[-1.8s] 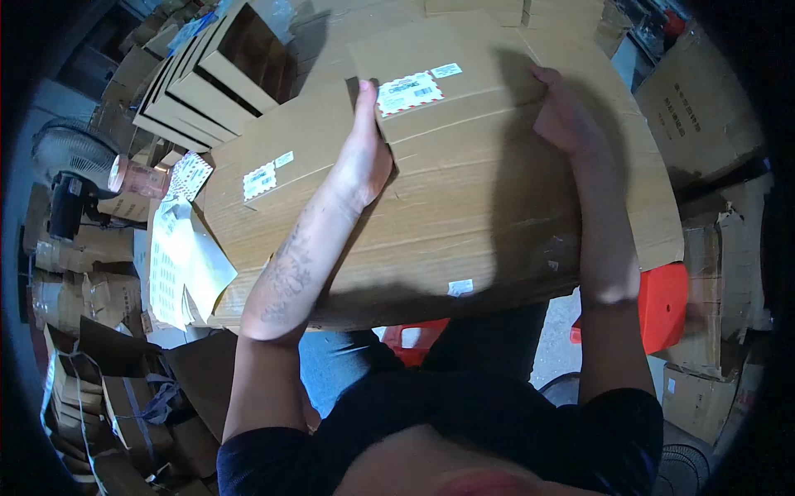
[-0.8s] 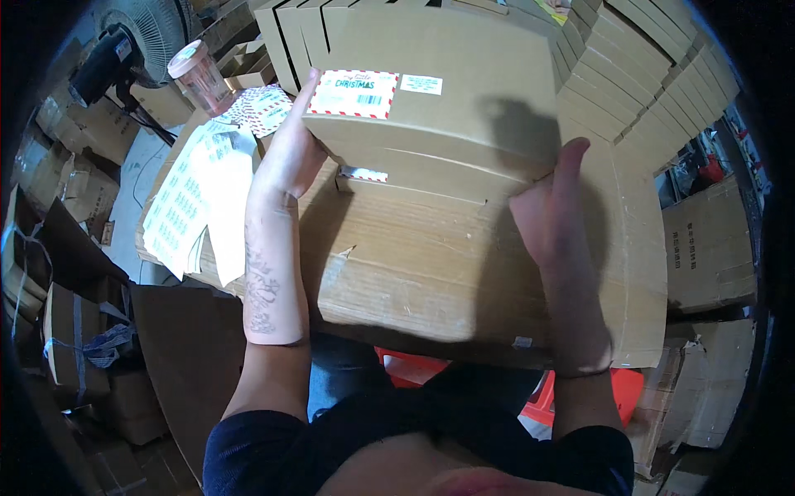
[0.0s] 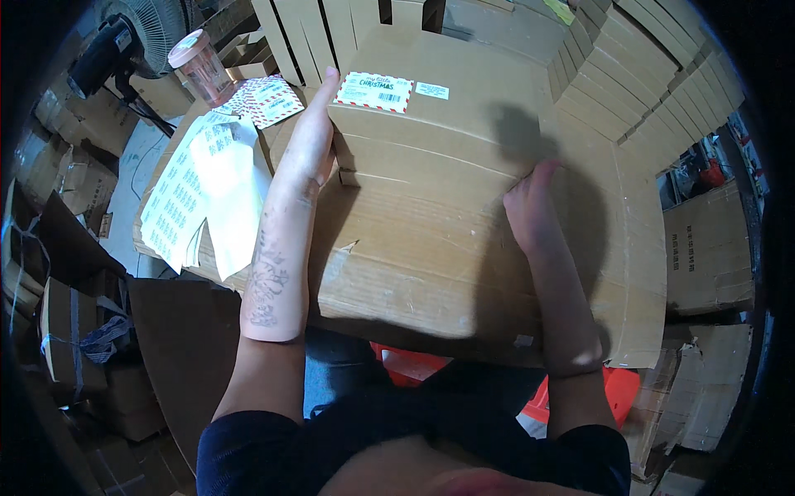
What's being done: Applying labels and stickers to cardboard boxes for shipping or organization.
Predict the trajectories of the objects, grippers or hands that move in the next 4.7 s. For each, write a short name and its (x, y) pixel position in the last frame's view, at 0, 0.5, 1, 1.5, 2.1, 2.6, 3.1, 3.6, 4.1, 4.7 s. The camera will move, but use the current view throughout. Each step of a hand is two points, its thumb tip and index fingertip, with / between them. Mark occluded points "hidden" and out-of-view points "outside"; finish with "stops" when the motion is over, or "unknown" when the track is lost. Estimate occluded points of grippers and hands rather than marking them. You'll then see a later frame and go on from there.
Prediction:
stack of labelled cardboard boxes: (437, 102) (434, 99) (430, 100) (432, 101) (430, 104) (432, 103) (430, 101) (510, 124) (538, 119) (606, 133)
labelled cardboard box: (420, 188) (420, 188) (420, 188) (420, 188) (420, 188) (420, 188) (419, 189) (487, 198) (527, 188) (585, 185)
left hand: (333, 62)/(351, 78) (326, 59)/(352, 73) (322, 61)/(354, 78) (322, 60)/(354, 75) (314, 63)/(343, 76) (324, 63)/(348, 77) (315, 64)/(346, 72) (367, 85)/(415, 112) (334, 86)/(390, 89) (344, 90)/(405, 93)
right hand: (546, 161)/(520, 143) (536, 150)/(517, 119) (480, 169)/(532, 108) (480, 169)/(537, 109) (477, 171)/(537, 111) (490, 169)/(535, 122) (496, 163)/(528, 117) (604, 179)/(620, 143) (445, 171)/(454, 145) (509, 130)/(523, 114)

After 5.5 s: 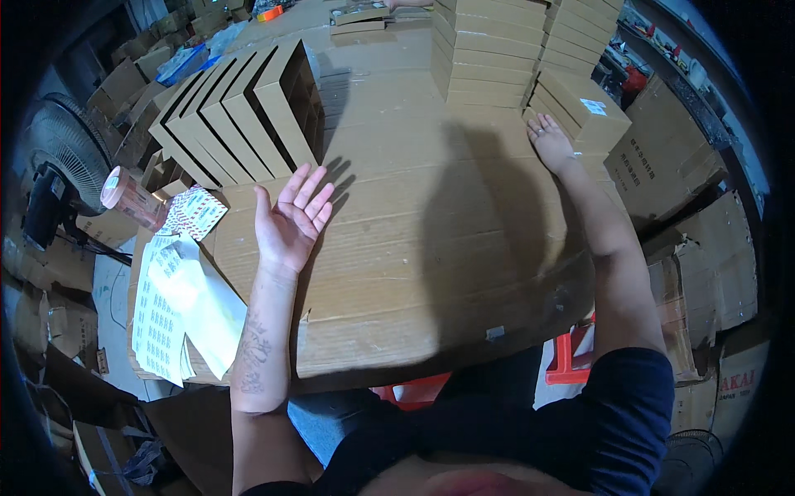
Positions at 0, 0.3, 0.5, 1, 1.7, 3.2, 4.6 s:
labelled cardboard box: (569, 140) (576, 147) (570, 144) (557, 139) (551, 135) stops
cardboard box with dividers: (291, 104) (291, 104) (291, 104) (291, 104) (296, 133) (329, 139) (403, 122)
cardboard box with dividers: (250, 114) (250, 114) (250, 114) (250, 114) (262, 139) (288, 150) (349, 127)
cardboard box with dividers: (227, 123) (227, 123) (227, 123) (227, 123) (238, 131) (266, 135) (315, 127)
cardboard box with dividers: (207, 128) (207, 128) (207, 128) (207, 128) (220, 137) (250, 135) (269, 117)
left hand: (257, 186)/(309, 165) (267, 183)/(317, 167) (262, 185)/(316, 169) (268, 178)/(320, 164) (274, 178)/(325, 166) (244, 177)/(252, 174) (283, 170)/(251, 153)
right hand: (536, 140)/(531, 128) (539, 139)/(531, 127) (540, 136)/(536, 113) (602, 130)/(612, 152) (250, 113)/(224, 85) (256, 142)/(240, 88) (441, 111)/(434, 109)

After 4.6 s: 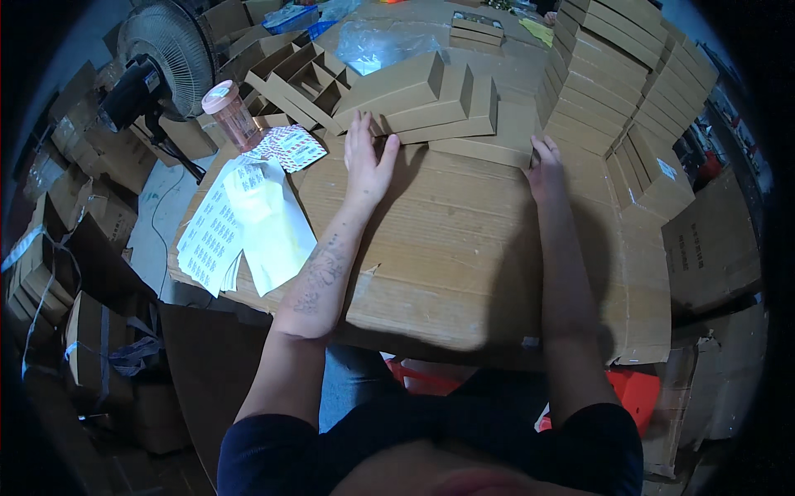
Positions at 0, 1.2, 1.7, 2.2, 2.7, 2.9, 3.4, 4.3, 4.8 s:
cardboard box with dividers: (503, 136) (485, 111) (429, 165) (425, 214) (439, 224) (439, 224) (443, 285) (441, 271) (441, 271)
cardboard box with dividers: (462, 123) (444, 96) (417, 83) (431, 117) (422, 124) (441, 123) (574, 290) (560, 289) (560, 289)
cardboard box with dividers: (432, 112) (421, 81) hidden hidden hidden hidden (469, 133) (552, 96) (566, 196)
cardboard box with dividers: (391, 89) (403, 78) hidden hidden hidden hidden (463, 179) (452, 155) (443, 130)
left hand: (394, 138)/(368, 113) (380, 119)/(419, 115) (303, 119)/(346, 100) (363, 124)/(356, 99) (382, 147)/(373, 111) (317, 158)/(269, 82) (410, 327)/(433, 286) (424, 133)/(420, 99) (421, 108)/(430, 92)
right hand: (539, 137)/(533, 134) (511, 142)/(498, 91) (412, 198)/(416, 142) (421, 258)/(402, 219) (461, 139)/(466, 73) (476, 133)/(465, 83) (556, 341)/(565, 317) (567, 85)/(551, 61) (549, 211)/(551, 196)

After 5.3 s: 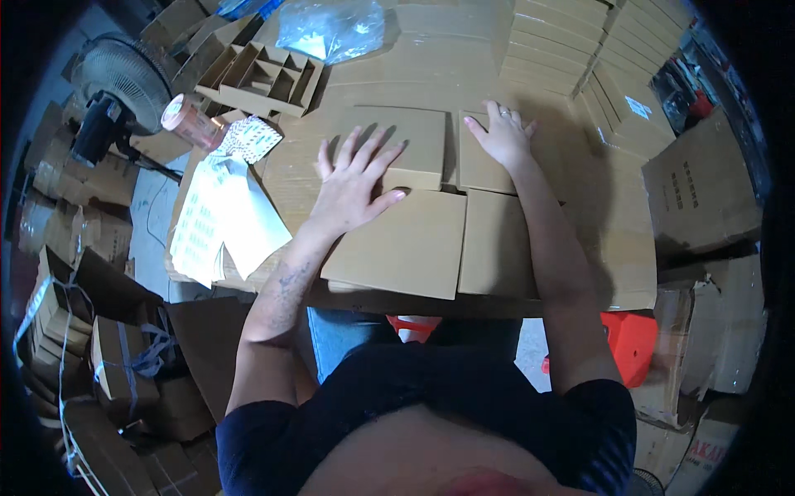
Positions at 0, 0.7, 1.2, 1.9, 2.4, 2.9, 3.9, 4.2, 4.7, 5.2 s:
cardboard box with dividers: (395, 146) (378, 168) stops
red-and-white bordered label sheets: hidden hidden (260, 135) (268, 143) (270, 143) (324, 89) (382, 128) (381, 133) (379, 136) (386, 122)
left hand: (402, 193)/(398, 145) (337, 128)/(321, 116) (273, 151)/(253, 126) (271, 143)/(254, 129) (269, 144)/(257, 131) (319, 95)/(304, 86) (386, 138)/(377, 132) (376, 123)/(363, 119) (360, 115)/(353, 117) (356, 114)/(358, 100)
right hand: (469, 121)/(490, 107) (479, 112)/(491, 114) (474, 111)/(487, 114) (473, 110)/(485, 113) (475, 111)/(485, 113) (470, 102)/(469, 89) (395, 122)/(382, 120) (382, 140)/(381, 134) (385, 134)/(384, 126) (400, 116)/(395, 111)

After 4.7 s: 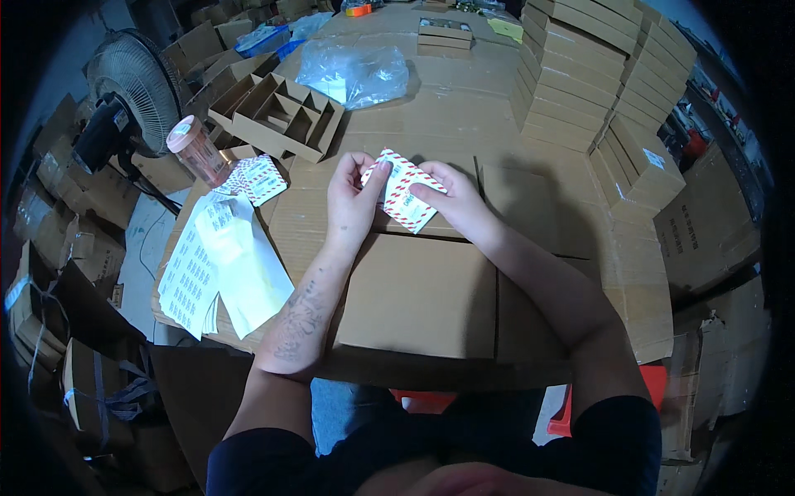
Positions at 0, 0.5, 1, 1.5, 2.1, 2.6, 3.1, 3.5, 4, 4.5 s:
red-and-white bordered label sheets: (404, 190) (413, 175) (418, 169) (419, 171) (416, 171) (414, 172) (413, 172) (414, 175) (398, 183) (398, 184)
left hand: (385, 164)/(377, 166) (381, 163)/(382, 147) (380, 163)/(382, 147) (382, 164)/(384, 150) (378, 161)/(381, 150) (377, 161)/(379, 150) (377, 161)/(380, 152) (381, 163)/(382, 151) (385, 166)/(393, 165) (384, 162)/(397, 157)
right hand: (411, 188)/(409, 179) (427, 169)/(421, 163) (439, 160)/(430, 155) (437, 162)/(430, 154) (432, 167)/(425, 156) (430, 170)/(423, 157) (431, 167)/(424, 156) (431, 168)/(425, 159) (412, 197)/(405, 178) (409, 208)/(396, 178)

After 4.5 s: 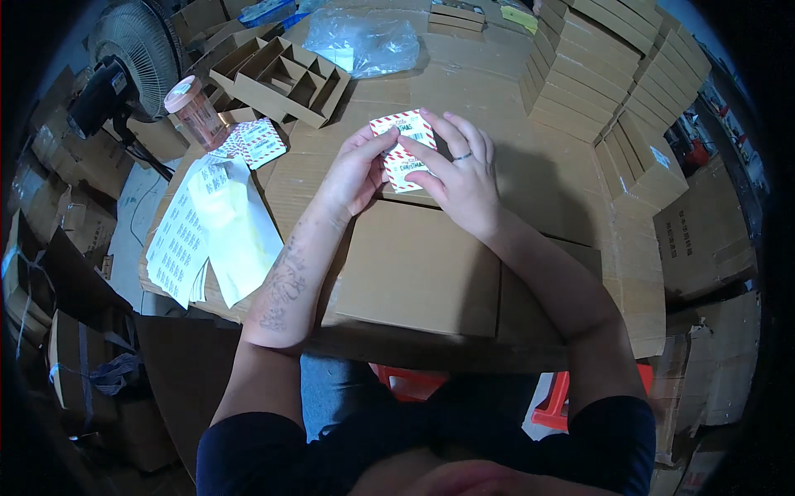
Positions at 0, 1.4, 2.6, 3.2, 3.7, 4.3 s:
red-and-white bordered label sheets: (405, 151) (396, 149) (419, 177) (419, 180) (421, 189) (419, 191)
red-and-white bordered sticker: (407, 170) (404, 172) (438, 99) (440, 99) (435, 127) (438, 132)
left hand: (392, 128)/(406, 125) (379, 125)/(393, 122) (418, 148)/(425, 134) (417, 149)/(415, 139) (423, 156)/(418, 144) (425, 157)/(419, 147)
right hand: (415, 177)/(404, 144) (422, 175)/(417, 171) (433, 151)/(445, 113) (435, 150)/(449, 113) (434, 155)/(447, 129) (434, 155)/(447, 134)

